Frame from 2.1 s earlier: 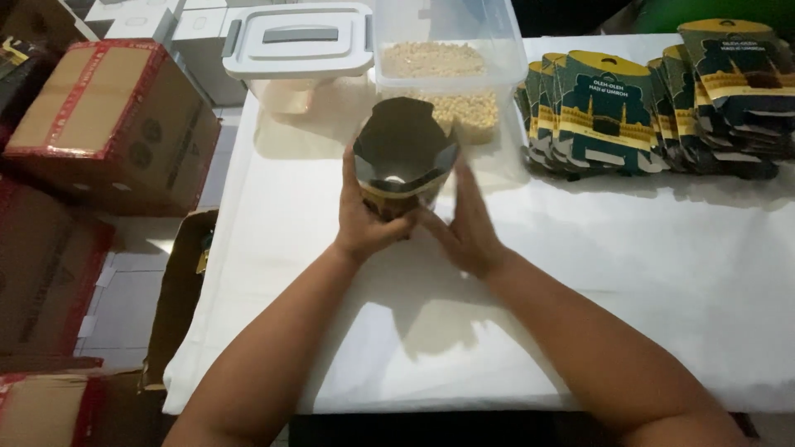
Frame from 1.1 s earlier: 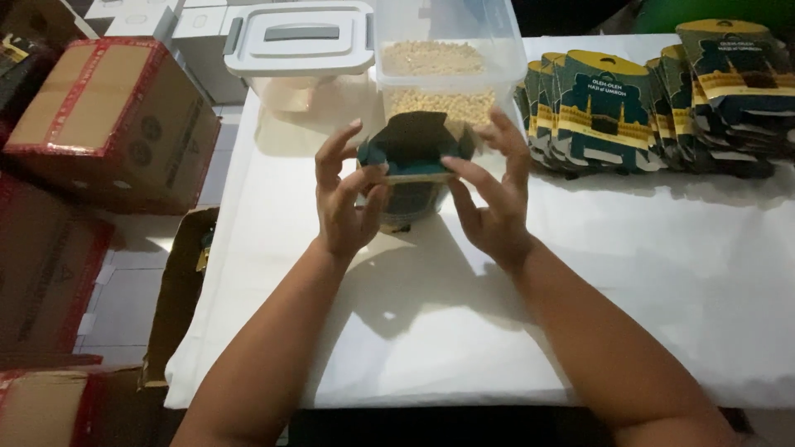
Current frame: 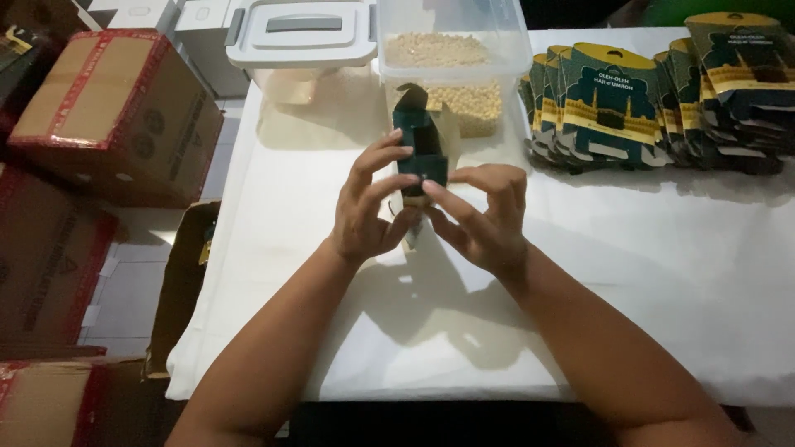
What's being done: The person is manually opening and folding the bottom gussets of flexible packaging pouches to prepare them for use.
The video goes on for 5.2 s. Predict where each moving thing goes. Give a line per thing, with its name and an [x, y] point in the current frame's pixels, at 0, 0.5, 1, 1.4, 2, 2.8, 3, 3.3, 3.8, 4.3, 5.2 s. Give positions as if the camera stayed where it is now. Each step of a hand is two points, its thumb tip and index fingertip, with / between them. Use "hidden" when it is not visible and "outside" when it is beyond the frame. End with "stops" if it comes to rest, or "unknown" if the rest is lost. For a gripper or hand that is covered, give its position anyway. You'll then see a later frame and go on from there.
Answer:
green and yellow printed pouch: [422, 168] [416, 166] [408, 168] [455, 159] [432, 152] [414, 152] [414, 157] [437, 176] [435, 174] [432, 174] [409, 173]
left hand: [423, 206]/[418, 179] [422, 207]/[414, 192] [379, 180]/[354, 119] [432, 204]/[435, 178] [428, 204]/[432, 186] [415, 182]/[385, 151] [408, 174]/[383, 151] [416, 188]/[413, 170] [432, 196]/[428, 168] [432, 194]/[425, 171] [430, 196]/[429, 187]
right hand: [423, 203]/[425, 187] [418, 204]/[427, 189] [424, 204]/[455, 175] [475, 161]/[469, 144] [436, 192]/[455, 175] [410, 264]/[406, 200] [448, 216]/[461, 173] [430, 181]/[443, 172] [432, 180]/[447, 187] [438, 179]/[444, 183] [432, 180]/[424, 174]

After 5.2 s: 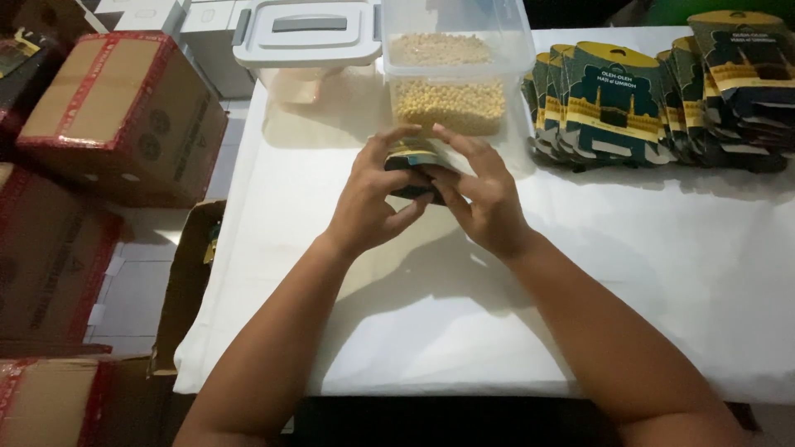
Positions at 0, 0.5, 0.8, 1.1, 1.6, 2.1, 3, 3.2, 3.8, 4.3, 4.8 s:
green and yellow printed pouch: [412, 170] [424, 146] [422, 145] [412, 163] [435, 183] [438, 177] [417, 159] [419, 169] [430, 173] [422, 116] [439, 156]
left hand: [433, 193]/[432, 184] [407, 174]/[394, 134] [396, 165]/[382, 128] [382, 166]/[359, 125] [445, 228]/[435, 180] [443, 217]/[428, 181] [405, 188]/[353, 108] [405, 188]/[389, 138] [422, 192]/[406, 152] [360, 135]/[363, 125] [437, 201]/[409, 150]
right hand: [435, 177]/[427, 171] [452, 162]/[456, 135] [454, 163]/[459, 135] [421, 215]/[442, 170] [473, 241]/[451, 161] [438, 196]/[464, 142] [439, 184]/[467, 127] [428, 204]/[460, 121] [437, 194]/[458, 139] [454, 163]/[488, 123] [476, 161]/[469, 121]

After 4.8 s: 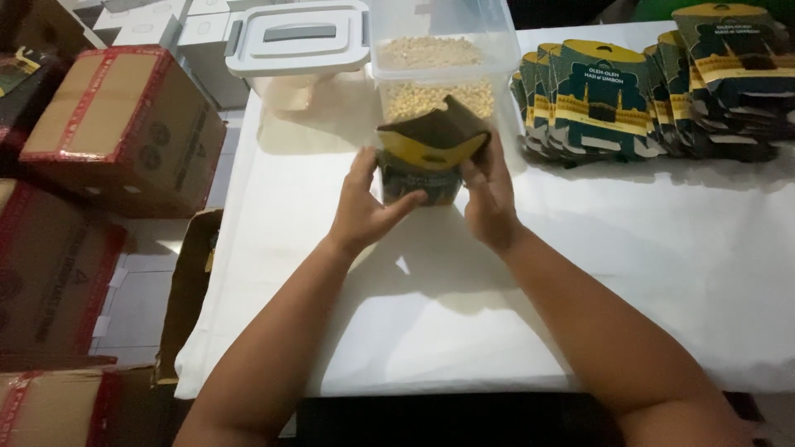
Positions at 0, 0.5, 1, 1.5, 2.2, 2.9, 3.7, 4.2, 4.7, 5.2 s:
green and yellow printed pouch: [427, 156] [395, 156] [410, 178] [406, 179] [407, 173] [401, 182] [414, 165] [172, 194] [184, 304] [184, 304]
left hand: [427, 200]/[399, 151] [429, 192]/[361, 110] [424, 207]/[395, 125] [396, 184]/[397, 131] [368, 164]/[363, 132] [370, 163]/[384, 174] [402, 213]/[394, 165] [132, 234]/[100, 220] [255, 165]/[248, 150] [423, 211]/[419, 205]
right hand: [462, 160]/[454, 121] [433, 170]/[450, 134] [445, 205]/[425, 172] [437, 185]/[436, 170] [441, 181]/[455, 144] [373, 219]/[381, 158] [411, 213]/[425, 152] [393, 260]/[380, 227] [396, 247]/[401, 228] [556, 119]/[612, 76]

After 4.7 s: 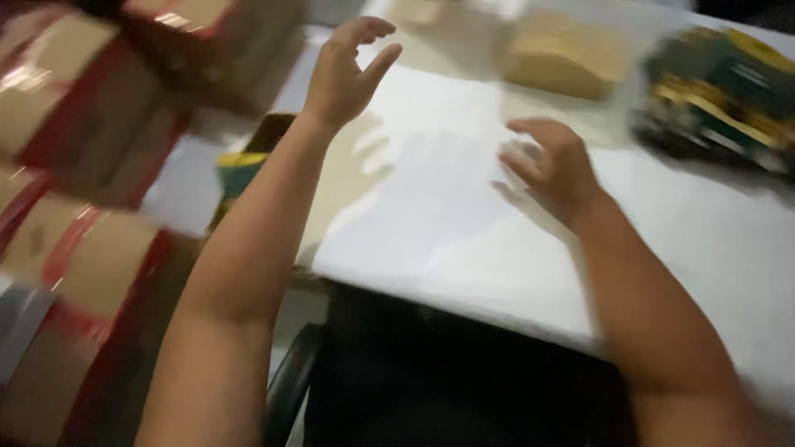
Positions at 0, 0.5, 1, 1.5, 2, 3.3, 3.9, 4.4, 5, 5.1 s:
green and yellow printed pouch: [727, 97] [757, 83] outside [552, 100] [542, 93] [550, 100] [540, 92] [547, 93] stops
left hand: [396, 48]/[391, 33] [532, 148]/[526, 142] [529, 128]/[529, 123] [461, 58]/[528, 101] [516, 92]/[520, 82] [554, 138]/[520, 22] [526, 96]/[535, 69] [529, 137]/[562, 106] [546, 123]/[553, 106] [547, 124]/[549, 107]
right hand: [492, 175]/[508, 156] [687, 102]/[771, 70] outside [673, 54]/[651, 62] [578, 100]/[595, 71] [554, 117]/[575, 79] [590, 119]/[591, 84] [542, 138]/[579, 111] [552, 121]/[572, 103] [546, 123]/[554, 104]

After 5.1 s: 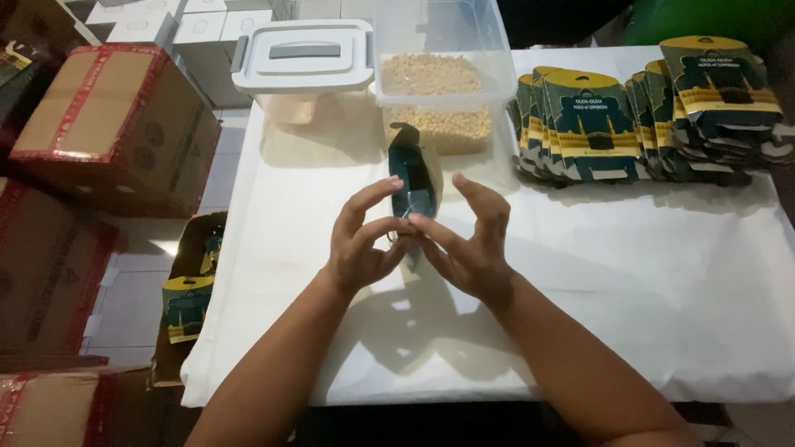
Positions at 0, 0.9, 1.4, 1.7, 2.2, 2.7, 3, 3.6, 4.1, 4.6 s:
green and yellow printed pouch: [415, 194] [440, 196] [421, 200] [416, 195] [414, 191] [421, 196] [427, 199] [428, 200] [418, 202] [413, 200]
left hand: [416, 232]/[409, 224] [427, 244]/[420, 210] [427, 255]/[427, 239] [422, 239]/[424, 235] [419, 238]/[409, 230] [403, 212]/[387, 194] [414, 222]/[409, 204] [426, 231]/[421, 208] [415, 216]/[408, 195] [422, 219]/[418, 206]
right hand: [415, 230]/[412, 219] [455, 199]/[455, 182] [427, 242]/[431, 229] [421, 236]/[427, 233] [426, 263]/[415, 227] [453, 237]/[458, 196] [429, 222]/[440, 197] [423, 216]/[441, 215] [457, 215]/[438, 185] [426, 214]/[432, 203]

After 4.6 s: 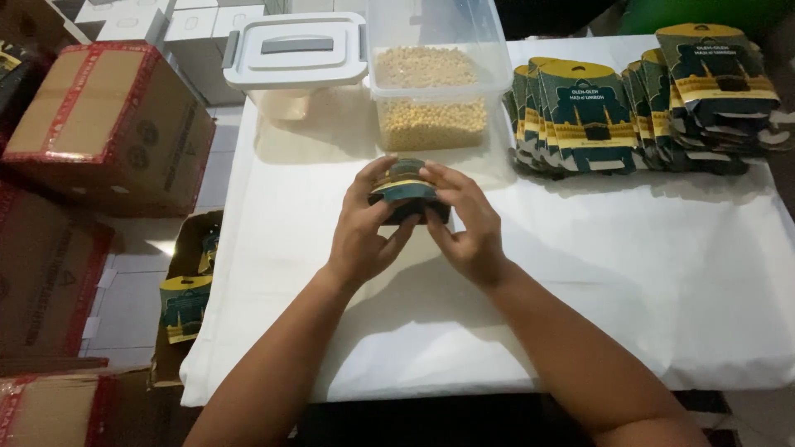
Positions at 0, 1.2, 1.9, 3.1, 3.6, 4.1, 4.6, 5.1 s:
green and yellow printed pouch: [409, 194] [408, 185] [402, 191] [421, 209] [415, 203] [416, 202] [409, 211] [421, 217]
left hand: [418, 213]/[414, 200] [401, 207]/[385, 177] [376, 200]/[326, 157] [429, 247]/[409, 211] [429, 238]/[402, 201] [431, 244]/[415, 215] [431, 267]/[398, 168] [420, 241]/[396, 195]
right hand: [422, 208]/[428, 197] [429, 200]/[435, 176] [415, 226]/[437, 191] [423, 227]/[449, 175] [432, 222]/[452, 172] [437, 215]/[446, 173] [428, 220]/[437, 185] [434, 206]/[442, 177]

